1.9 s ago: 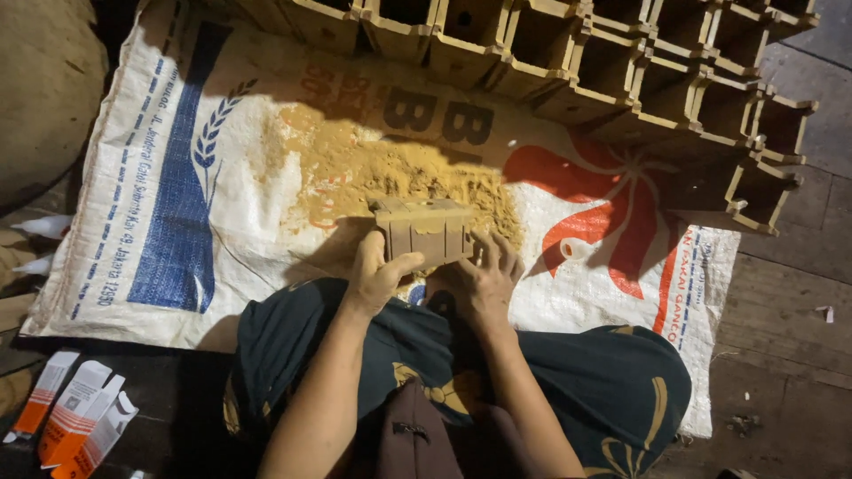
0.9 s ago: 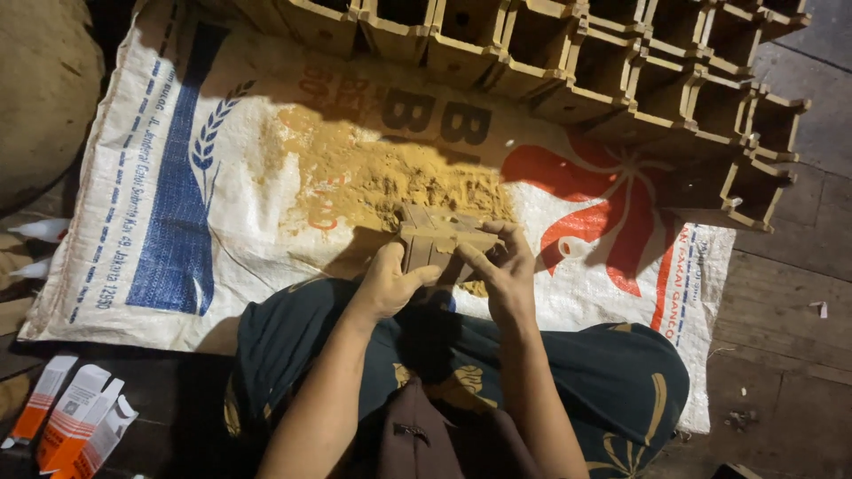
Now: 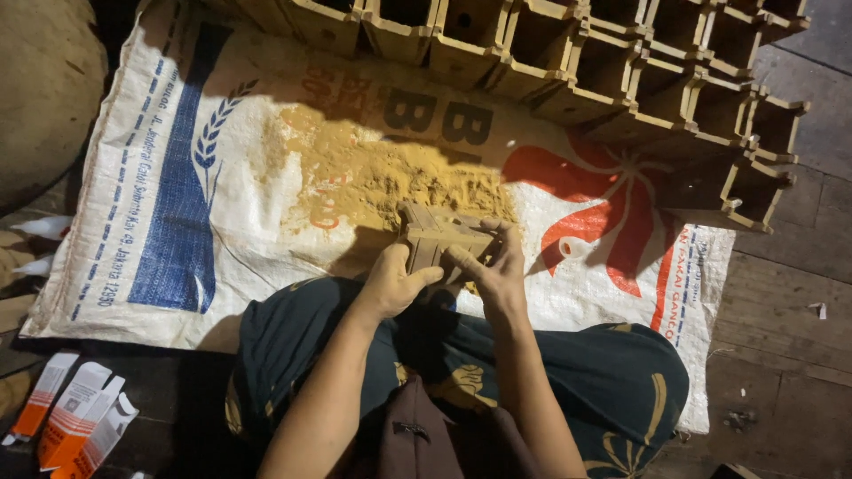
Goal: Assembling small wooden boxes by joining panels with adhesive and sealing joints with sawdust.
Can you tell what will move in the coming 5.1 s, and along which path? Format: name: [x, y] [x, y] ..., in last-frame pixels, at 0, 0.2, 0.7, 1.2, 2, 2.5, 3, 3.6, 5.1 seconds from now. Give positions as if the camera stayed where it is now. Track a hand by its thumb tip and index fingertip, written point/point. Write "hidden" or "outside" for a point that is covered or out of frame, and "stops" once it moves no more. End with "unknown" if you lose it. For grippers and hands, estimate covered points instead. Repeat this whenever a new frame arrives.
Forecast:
small grooved wooden box: [443, 241] [443, 242] [439, 238] [436, 241] [415, 222] [441, 247] [430, 251] [433, 252] [432, 231]
small white glue bottle: [571, 249] [571, 249] [571, 249] [571, 249] [571, 249] [571, 249] [571, 249] [571, 249] [450, 289]
left hand: [437, 273]/[415, 281] [438, 273]/[416, 281] [431, 263]/[412, 267] [430, 272]/[419, 273] [413, 246]/[400, 243] [435, 268]/[419, 270] [422, 278]/[423, 277] [434, 277]/[432, 276] [414, 256]/[409, 262]
right hand: [453, 245]/[484, 222] [452, 243]/[486, 219] [488, 278]/[482, 273] [455, 236]/[460, 235] [451, 279]/[460, 274] [486, 245]/[489, 244] [434, 239]/[446, 226] [448, 223]/[452, 222] [440, 293]/[452, 278]

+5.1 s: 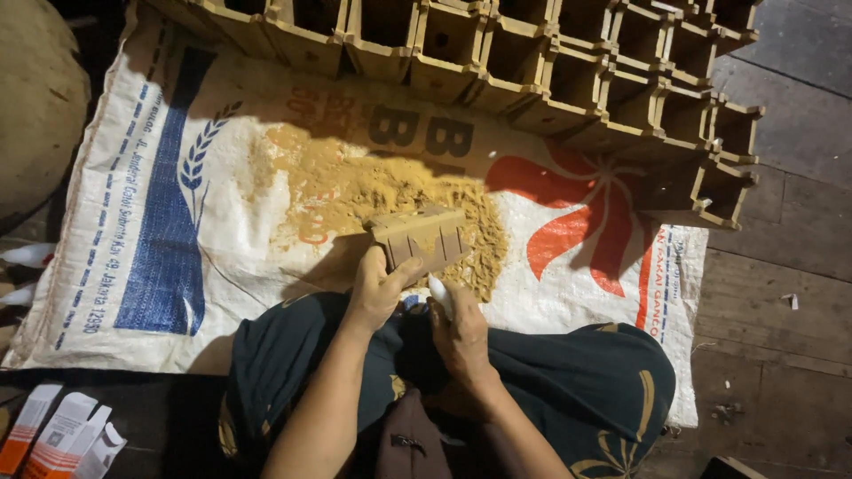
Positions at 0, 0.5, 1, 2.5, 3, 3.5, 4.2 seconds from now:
small grooved wooden box: [421, 239] [410, 232] [416, 237] [439, 249] stops
small white glue bottle: [441, 295] [443, 292] [436, 291] [447, 276] [430, 268] [421, 265] [418, 264]
left hand: [404, 265]/[399, 270] [401, 261]/[396, 262] [423, 269]/[405, 265] [431, 290]/[432, 273] [432, 285]/[430, 265] [446, 282]/[434, 261] [435, 287]/[435, 262]
right hand: [431, 300]/[442, 285] [435, 303]/[443, 290] [426, 296]/[436, 279] [442, 283]/[454, 267] [432, 276]/[440, 263] [426, 271]/[430, 257] [424, 268]/[426, 255]

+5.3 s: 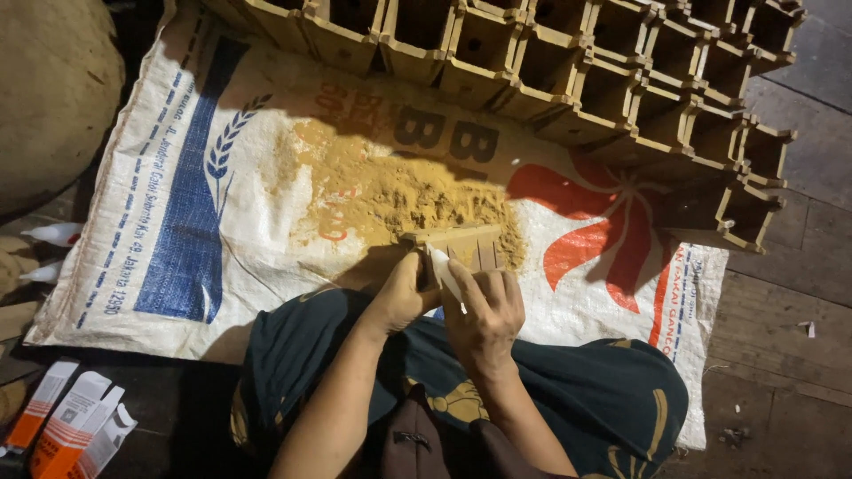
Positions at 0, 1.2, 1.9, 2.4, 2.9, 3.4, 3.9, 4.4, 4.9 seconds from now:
small grooved wooden box: [458, 250] [454, 257] [453, 258] [452, 258] [455, 258] [435, 247] [314, 195] [315, 188] [363, 202]
small white glue bottle: [445, 271] [472, 268] [488, 267] [496, 263] [507, 264] [564, 264] [554, 270] [569, 270] [562, 270]
left hand: [454, 291]/[446, 270] [449, 294]/[451, 277] [445, 296]/[445, 275] [446, 297]/[451, 271] [449, 297]/[455, 268] [423, 284]/[414, 268] [349, 224]/[336, 238] [346, 236]/[337, 227] [379, 235]/[362, 232]
right hand: [450, 272]/[451, 264] [476, 271]/[479, 261] [493, 268]/[494, 260] [499, 267]/[503, 258] [508, 265]/[513, 259] [551, 267]/[567, 258] [548, 281]/[563, 266] [560, 281]/[579, 269] [558, 277]/[583, 275]

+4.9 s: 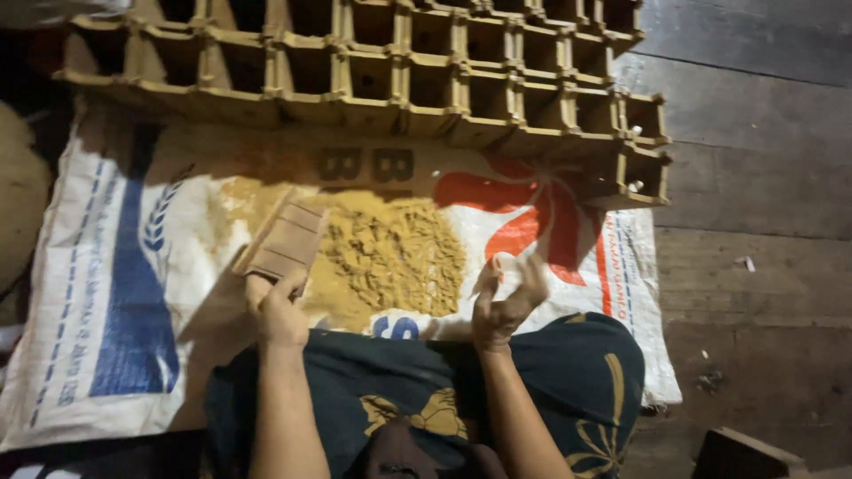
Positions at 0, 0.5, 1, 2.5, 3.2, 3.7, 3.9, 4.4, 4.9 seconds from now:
small grooved wooden box: [285, 239] [324, 249] [356, 261] [374, 268] [374, 269] [375, 269] [371, 267] [358, 266] [374, 271]
left hand: [307, 267]/[290, 267] [320, 276]/[308, 259] [351, 298]/[340, 282] [345, 271]/[341, 260] [341, 269]/[343, 259] [342, 268]/[345, 258] [336, 264]/[346, 265] [328, 255]/[344, 257] [342, 265]/[353, 285]
right hand: [492, 268]/[511, 261] [383, 268]/[387, 261] [398, 279]/[401, 271] [394, 283]/[407, 262] [400, 288]/[415, 259] [386, 295]/[410, 255] [415, 263]/[423, 246] [419, 279]/[422, 276] [402, 290]/[415, 269]

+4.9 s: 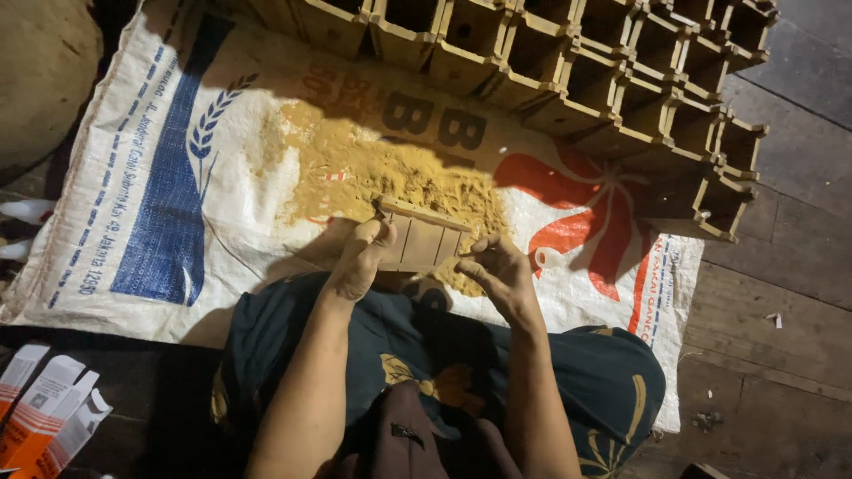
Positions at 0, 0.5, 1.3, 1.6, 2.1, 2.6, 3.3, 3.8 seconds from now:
small grooved wooden box: [422, 238] [423, 237] [412, 221] [418, 224] stops
left hand: [392, 224]/[396, 247] [396, 224]/[395, 249] [388, 206]/[403, 211] [394, 202]/[418, 210] [398, 203]/[411, 192] [389, 195]/[407, 189] [394, 204]/[415, 201] [377, 213]/[430, 223]
right hand: [453, 266]/[470, 248] [448, 264]/[476, 238] [473, 250]/[478, 256] [448, 247]/[451, 248] [428, 266]/[425, 243] [443, 268]/[437, 256] [456, 253]/[459, 258] [401, 278]/[402, 257]

